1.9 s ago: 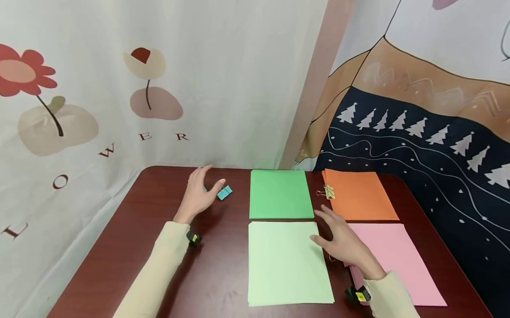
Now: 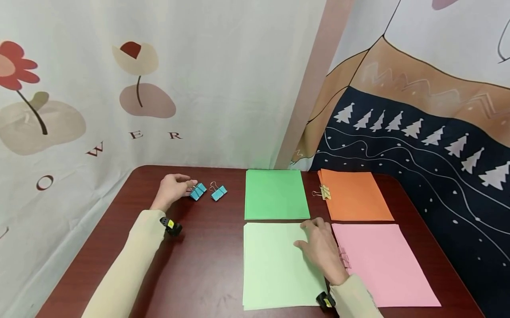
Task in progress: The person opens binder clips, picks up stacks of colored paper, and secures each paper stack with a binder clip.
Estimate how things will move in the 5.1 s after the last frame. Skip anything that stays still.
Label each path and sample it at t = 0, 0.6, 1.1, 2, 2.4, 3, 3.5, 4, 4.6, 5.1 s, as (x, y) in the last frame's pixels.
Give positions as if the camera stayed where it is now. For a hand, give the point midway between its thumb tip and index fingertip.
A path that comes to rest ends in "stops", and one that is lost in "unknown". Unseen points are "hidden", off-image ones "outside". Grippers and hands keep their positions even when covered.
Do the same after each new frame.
large blue binder clip: (198, 191) (200, 191) (199, 192) (195, 189) (194, 187) (209, 193) (231, 200) (244, 205) (245, 208) (250, 209)
light green paper stack: (283, 263) (283, 263) (283, 263) (288, 258) (288, 253) (290, 237) (291, 220) (292, 215) stops
left hand: (185, 180) (186, 184) (184, 185) (178, 182) (178, 181) (192, 188) (213, 195) (227, 198) (228, 201) (233, 203)
right hand: (292, 236) (297, 242) (295, 244) (299, 223) (299, 219) (304, 207) (307, 195) stops

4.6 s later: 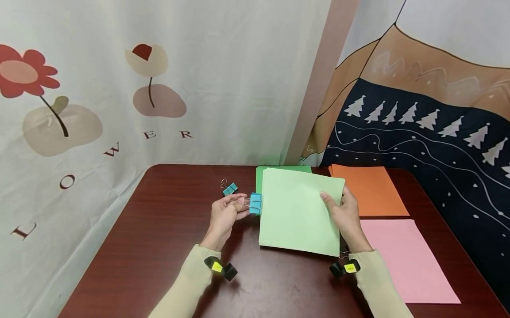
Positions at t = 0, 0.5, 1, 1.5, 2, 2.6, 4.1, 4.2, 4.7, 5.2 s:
large blue binder clip: (255, 204) (260, 205) (262, 205) (262, 218) (260, 229) (257, 243) (258, 251) stops
light green paper stack: (301, 211) (299, 212) (300, 213) (298, 227) (296, 237) (295, 252) (296, 258) stops
left hand: (238, 197) (243, 199) (247, 200) (247, 214) (246, 227) (246, 242) (241, 243) (240, 237) (229, 207) (217, 190)
right hand: (318, 189) (317, 189) (318, 191) (316, 200) (312, 209) (308, 222) (314, 217) (314, 214) (308, 199) (302, 189)

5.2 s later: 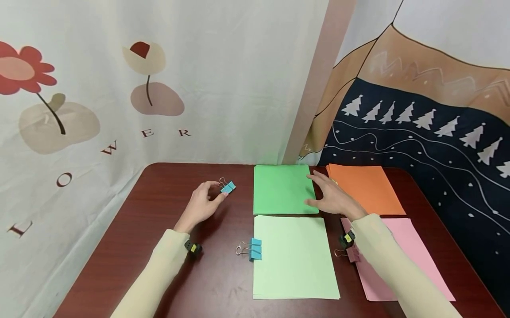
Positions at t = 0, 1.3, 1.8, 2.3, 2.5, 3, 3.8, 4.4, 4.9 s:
left hand: (215, 188) (220, 181) (221, 182) (222, 186) (224, 183) (223, 183) (222, 185) (220, 183) (223, 182)
right hand: (300, 188) (288, 184) (288, 180) (294, 180) (295, 181) (295, 183) (294, 183) (298, 173) (301, 167)

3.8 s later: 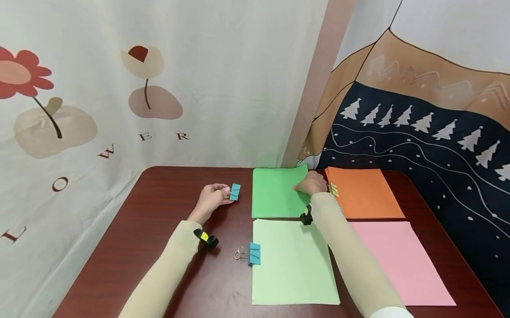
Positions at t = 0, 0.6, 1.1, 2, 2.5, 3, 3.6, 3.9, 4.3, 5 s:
blue binder clip: (234, 192) (232, 191) (236, 189) (245, 185) (246, 187) (247, 188) (250, 189) stops
bright green paper stack: (282, 192) (284, 189) (288, 184) (297, 182) (296, 185) (291, 187) (288, 189) stops
left hand: (221, 188) (218, 187) (222, 185) (229, 183) (231, 185) (232, 186) (235, 187) (236, 186) (238, 185) (241, 187)
right hand: (293, 186) (297, 176) (300, 170) (314, 171) (315, 175) (309, 176) (306, 178) stops

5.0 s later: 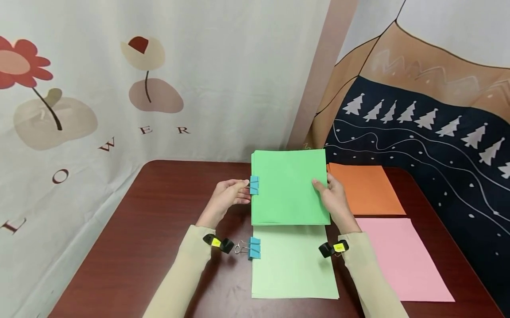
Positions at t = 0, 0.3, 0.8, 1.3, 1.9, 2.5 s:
right hand: (308, 177) (305, 174) (301, 171) (302, 172) (302, 184) (303, 189)

